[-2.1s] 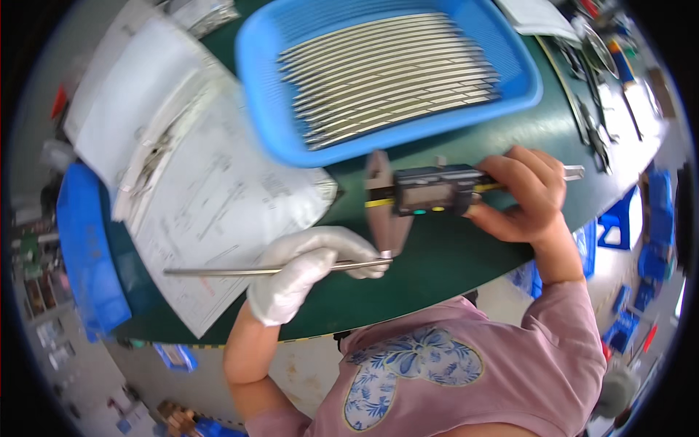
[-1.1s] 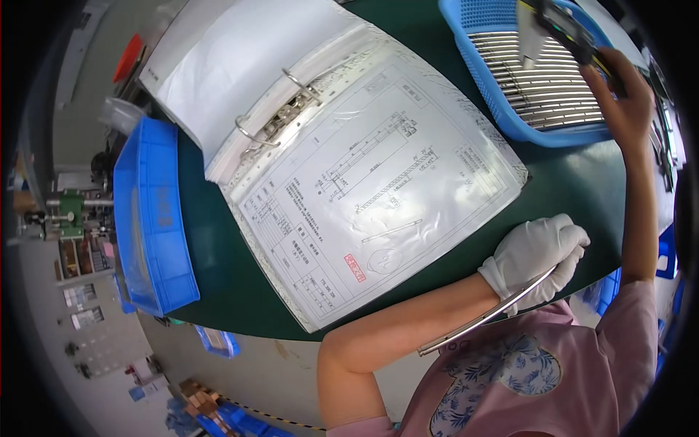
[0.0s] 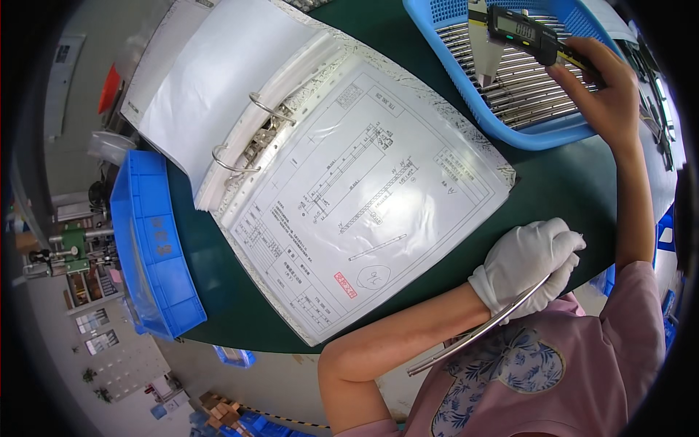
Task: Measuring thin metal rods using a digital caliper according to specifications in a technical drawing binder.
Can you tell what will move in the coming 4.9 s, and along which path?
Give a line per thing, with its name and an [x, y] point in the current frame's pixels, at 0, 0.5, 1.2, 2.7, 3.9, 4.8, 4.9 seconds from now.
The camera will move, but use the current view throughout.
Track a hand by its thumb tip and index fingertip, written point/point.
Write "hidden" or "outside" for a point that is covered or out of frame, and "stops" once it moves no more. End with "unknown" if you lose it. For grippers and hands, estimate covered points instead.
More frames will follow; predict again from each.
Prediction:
digital caliper: [526, 36] [525, 39] [524, 40] [599, 149] [585, 176] stops
thin metal rod: hidden [489, 325] [489, 325] [455, 260] [457, 246] stops
right hand: [562, 72]/[566, 42] [562, 73]/[566, 44] [560, 76]/[564, 43] [600, 164]/[623, 136] [600, 184]/[612, 147] [597, 183]/[611, 152] [596, 183]/[612, 154]

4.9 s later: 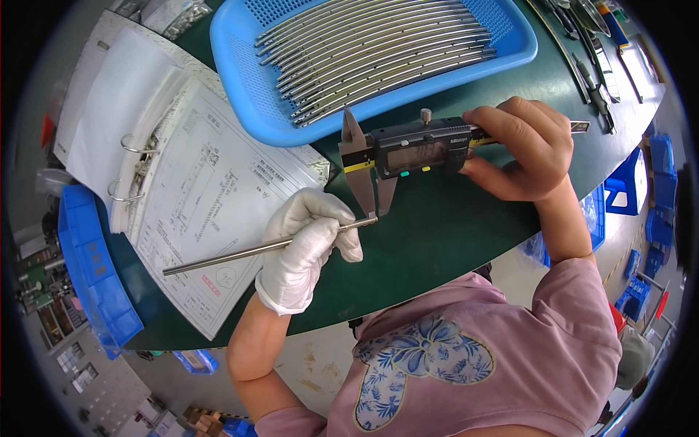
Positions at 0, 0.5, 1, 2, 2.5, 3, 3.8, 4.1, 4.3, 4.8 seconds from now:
digital caliper: [428, 149] [420, 152] [418, 149] [425, 151] [424, 150] [419, 151] [442, 134] [452, 138] [453, 153] [467, 146]
thin metal rod: [272, 246] [272, 247] [271, 246] [276, 248] [276, 248] [277, 248] [272, 250] [267, 248] [276, 258] [292, 273]
right hand: [461, 156]/[477, 116] [456, 160]/[480, 122] [456, 159]/[479, 121] [463, 159]/[472, 117] [461, 160]/[478, 120] [460, 160]/[482, 123] [468, 148]/[477, 105] [464, 155]/[485, 106] [461, 169]/[490, 115] [462, 167]/[493, 112]

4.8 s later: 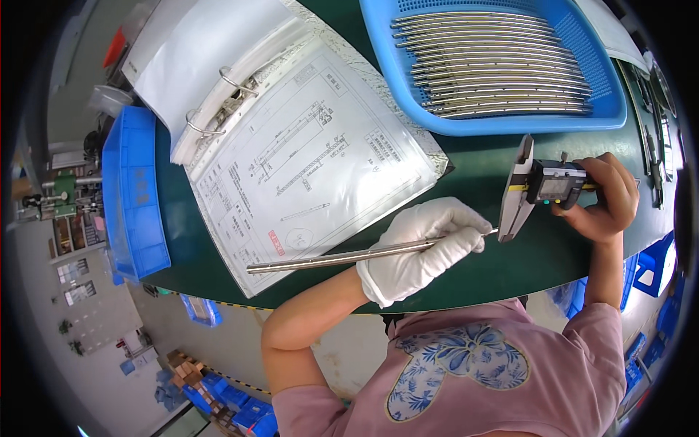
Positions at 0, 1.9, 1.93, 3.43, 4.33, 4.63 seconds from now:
digital caliper: [557, 184] [505, 231] [505, 232] [525, 249] [539, 202] [522, 250]
thin metal rod: [377, 252] [374, 228] [375, 228] [429, 234] [474, 189] [472, 187]
left hand: [474, 237]/[480, 232] [415, 191]/[441, 194] [415, 191]/[441, 194] [459, 208]/[481, 216] [353, 171]/[455, 201] [370, 162]/[463, 192]
right hand: [548, 199]/[583, 162] [532, 239]/[541, 203] [533, 239]/[541, 204] [549, 198]/[554, 193] [574, 182]/[573, 169] [541, 253]/[548, 210]

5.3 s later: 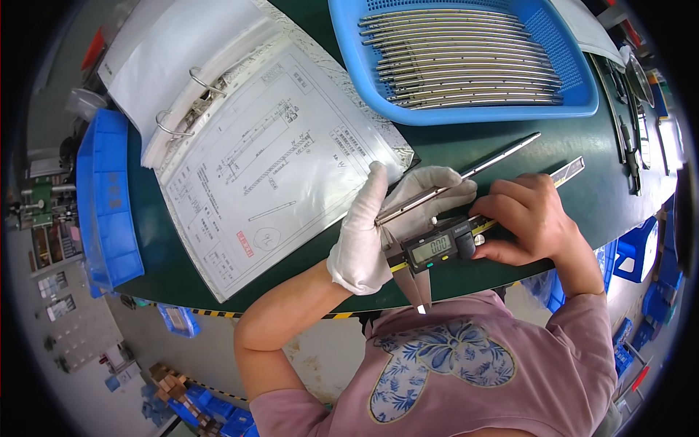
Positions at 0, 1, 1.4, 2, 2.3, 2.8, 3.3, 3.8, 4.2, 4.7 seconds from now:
digital caliper: [443, 244] [442, 242] [450, 237] [454, 230] [454, 227] [455, 227] [457, 224] stops
left hand: [371, 156]/[452, 177] [380, 154]/[455, 183] [382, 153]/[459, 181] [383, 152]/[459, 176] [386, 146]/[458, 178] [401, 159]/[463, 175] unknown
right hand: [474, 253]/[482, 208] [471, 246]/[480, 210] [470, 248]/[484, 208] [474, 243]/[487, 204] [473, 240]/[486, 202] [476, 238]/[486, 202] [478, 235]/[489, 200] stops

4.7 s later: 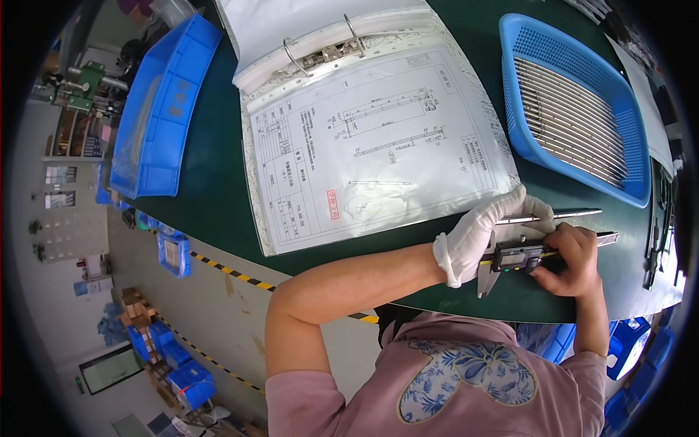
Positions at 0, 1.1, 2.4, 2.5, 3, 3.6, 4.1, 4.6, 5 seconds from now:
digital caliper: [518, 256] [556, 287] [557, 289] [557, 290] [557, 289] [557, 290] [553, 279] [528, 230] [587, 223]
thin metal rod: hidden [543, 186] [543, 182] [544, 182] [539, 176] [543, 182] [561, 197] [555, 201] [539, 199]
right hand: [531, 271]/[549, 246] [548, 303]/[572, 267] unknown

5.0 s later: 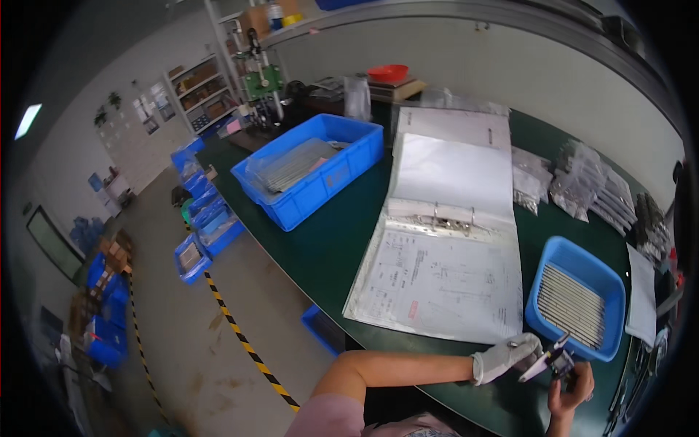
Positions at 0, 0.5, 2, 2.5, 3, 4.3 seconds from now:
digital caliper: [560, 363] [553, 338] [543, 343] [538, 342] stops
thin metal rod: [530, 345] [539, 369] [534, 369] stops
left hand: [535, 343]/[537, 353] [530, 356]/[532, 372] [533, 359]/[530, 379] stops
right hand: [552, 377]/[573, 365] [553, 354]/[575, 333] [548, 359]/[568, 346] [544, 358]/[565, 347] stops

